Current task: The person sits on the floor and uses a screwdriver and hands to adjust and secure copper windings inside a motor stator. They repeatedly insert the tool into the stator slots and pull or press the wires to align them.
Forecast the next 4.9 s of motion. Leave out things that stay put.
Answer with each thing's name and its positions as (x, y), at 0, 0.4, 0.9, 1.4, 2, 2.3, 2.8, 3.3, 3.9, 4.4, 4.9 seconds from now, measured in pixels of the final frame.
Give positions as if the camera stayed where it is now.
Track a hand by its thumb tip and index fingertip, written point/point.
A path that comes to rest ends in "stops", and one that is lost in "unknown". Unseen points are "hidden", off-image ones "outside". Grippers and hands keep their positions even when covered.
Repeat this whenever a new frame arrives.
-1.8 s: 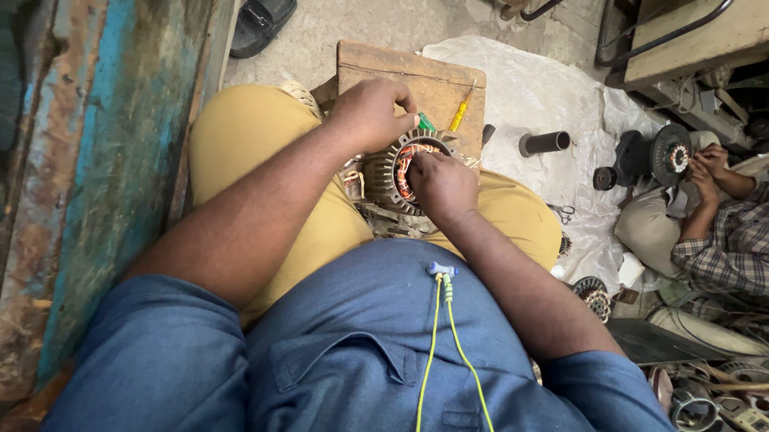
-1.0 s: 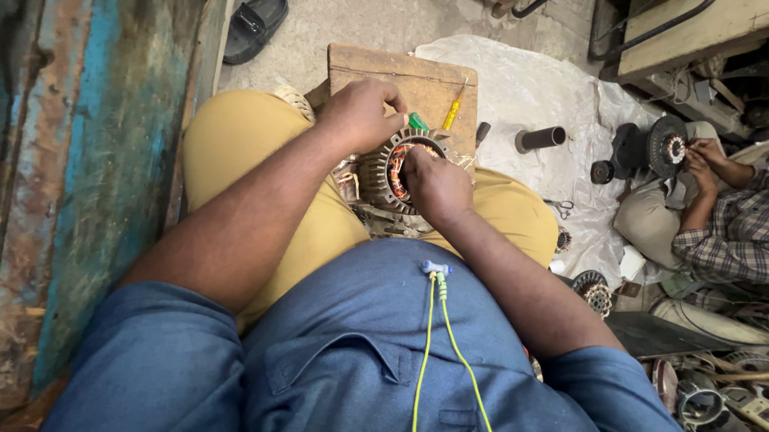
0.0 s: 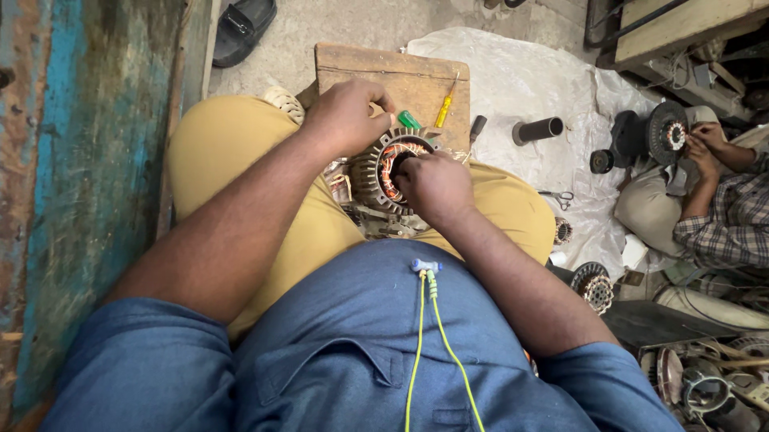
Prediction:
yellow-handled screwdriver: (445, 108) (445, 108) (445, 108) (445, 108) (445, 108) (445, 108) (445, 108) (455, 90) (450, 99) (418, 131) (412, 133)
white lacing string: hidden hidden hidden hidden hidden (391, 126) (424, 167) (425, 160) (426, 160) (426, 175) (424, 177)
left hand: (388, 121)/(385, 115) (390, 120)/(385, 115) (388, 122)/(385, 117) (390, 122)/(385, 115) (390, 121)/(386, 115) (391, 124)/(383, 118) (394, 115)/(391, 109) (403, 89)/(409, 83) (396, 86)/(401, 82) (396, 92)/(395, 91) (395, 96)/(393, 94)
right hand: (399, 180)/(409, 179) (406, 171)/(411, 178) (400, 179)/(401, 176) (402, 176)/(405, 178) (400, 173)/(401, 174) (400, 172)/(402, 173) (460, 107)/(451, 91) (449, 119)/(439, 107) (459, 101)/(482, 71) (424, 138)/(436, 106) (419, 135)/(430, 104)

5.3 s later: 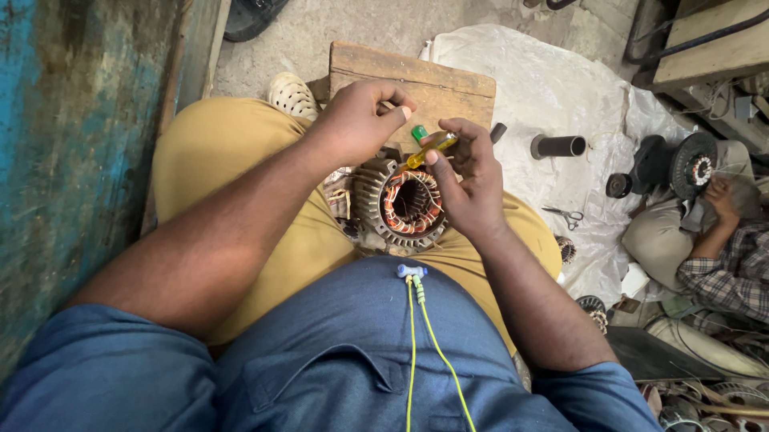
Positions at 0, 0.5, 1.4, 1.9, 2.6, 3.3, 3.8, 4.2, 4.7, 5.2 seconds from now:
yellow-handled screwdriver: (423, 156) (424, 153) (419, 155) (422, 156) (416, 155) (441, 195) hidden hidden hidden hidden
white lacing string: (430, 199) (431, 201) (429, 194) (426, 194) (426, 195) (412, 176) (416, 179) (420, 182) stops
left hand: (408, 114)/(409, 110) (406, 114)/(406, 110) (406, 115)/(404, 110) (403, 116)/(400, 112) (402, 114)/(397, 111) (392, 126)/(387, 119) (390, 124)/(384, 114) (394, 125)/(387, 117) stops
right hand: (431, 156)/(445, 126) (437, 143)/(450, 116) (431, 150)/(433, 125) (437, 157)/(443, 135) (426, 148)/(429, 131) (425, 204)/(434, 195) (408, 207)/(411, 205) (412, 204)/(413, 202) stops

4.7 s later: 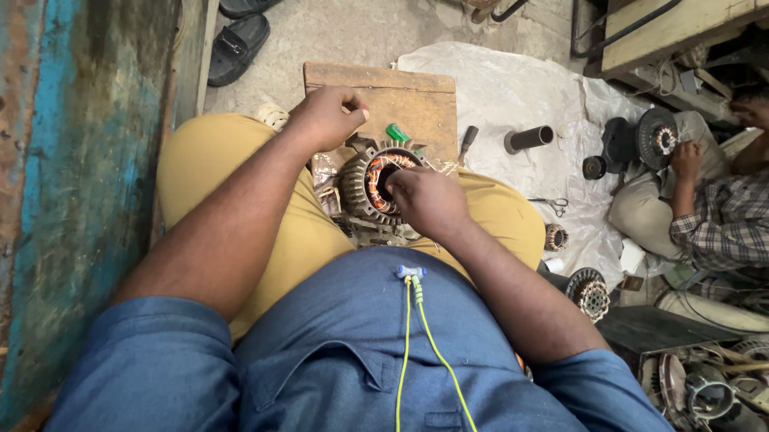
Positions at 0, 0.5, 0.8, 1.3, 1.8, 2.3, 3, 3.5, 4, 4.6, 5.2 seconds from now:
white lacing string: (398, 167) (396, 164) (396, 167) hidden hidden hidden hidden hidden (407, 178) stops
left hand: (366, 116)/(359, 112) (366, 116)/(359, 112) (365, 117)/(361, 111) (365, 118)/(361, 113) (363, 124)/(359, 120) (366, 121)/(362, 118) (365, 124)/(362, 121) (364, 124)/(362, 121) (368, 125)/(365, 122) (376, 155)/(381, 139) (375, 158)/(381, 132)
right hand: (394, 189)/(392, 186) (391, 185)/(390, 182) (395, 189)/(396, 190) (394, 189)/(395, 187) (391, 183)/(393, 184) (383, 183)/(390, 178) (385, 179)/(389, 178) (394, 168)/(399, 163) (430, 155)/(433, 144) (423, 157)/(426, 146) (416, 155)/(417, 138)

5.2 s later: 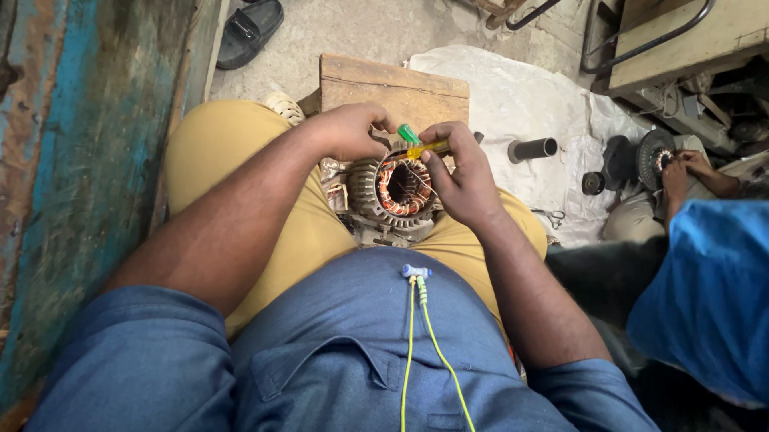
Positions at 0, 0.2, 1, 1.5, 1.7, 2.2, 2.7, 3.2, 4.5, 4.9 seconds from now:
right hand: (426, 154)/(428, 138) (427, 150)/(432, 131) (434, 139)/(438, 126) (437, 147)/(446, 139) (438, 144)/(446, 137) (437, 142)/(441, 133) (438, 140)/(440, 135) (449, 145)/(452, 135) (436, 140)/(436, 130) (440, 140)/(438, 128)

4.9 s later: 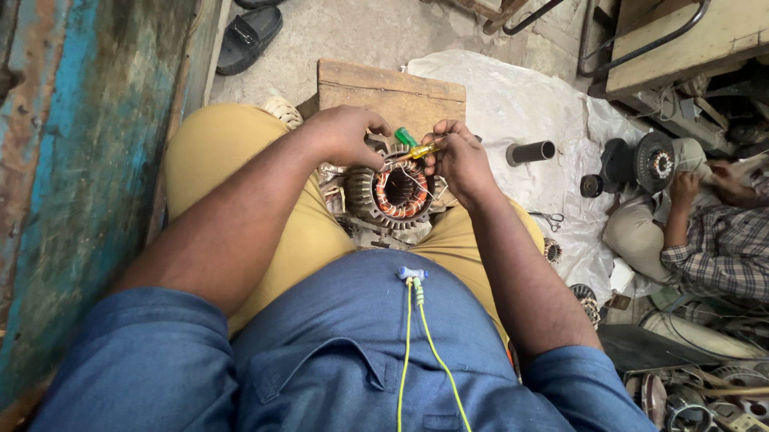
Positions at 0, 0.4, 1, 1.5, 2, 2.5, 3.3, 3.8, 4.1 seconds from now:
yellow-handled screwdriver: (418, 152) (422, 150) (455, 141) (447, 132) (431, 134) stops
white lacing string: (415, 180) (414, 180) (415, 180) (413, 182) (404, 180) (412, 171) (408, 165) stops
left hand: (379, 171)/(385, 135) (385, 164)/(391, 127) (392, 147)/(385, 135) (383, 162)/(383, 155) (392, 165)/(394, 154) (386, 152)/(382, 143) (398, 153)/(391, 141) (407, 151)/(401, 139) (410, 149)/(407, 137)
right hand: (441, 142)/(438, 129) (448, 140)/(444, 128) (483, 143)/(482, 128) (451, 150)/(442, 138) (426, 162)/(417, 149) (453, 161)/(454, 145) (388, 193)/(398, 195) (397, 197)/(401, 196) (395, 198)/(397, 197)

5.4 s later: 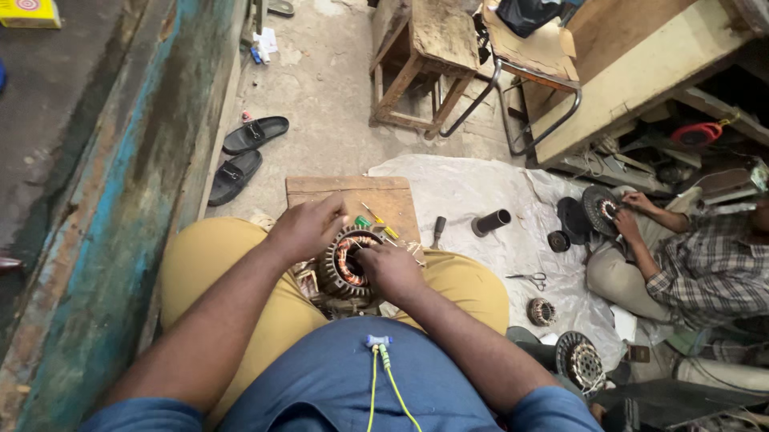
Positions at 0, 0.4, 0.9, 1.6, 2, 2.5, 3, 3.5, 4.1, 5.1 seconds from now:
white lacing string: (364, 242) (376, 249) (395, 249) (423, 281) (357, 247) (356, 249) (363, 238) (359, 236) stops
left hand: (344, 222)/(336, 214) (338, 236)/(330, 225) (336, 238)/(325, 231) (333, 236)/(322, 232) (336, 238)/(328, 233) (339, 240)/(330, 236) (338, 237)/(328, 236) (338, 238)/(327, 237) (341, 238)/(329, 236) (340, 233)/(330, 231)
right hand: (365, 264)/(364, 261) (441, 266)/(437, 258) unknown

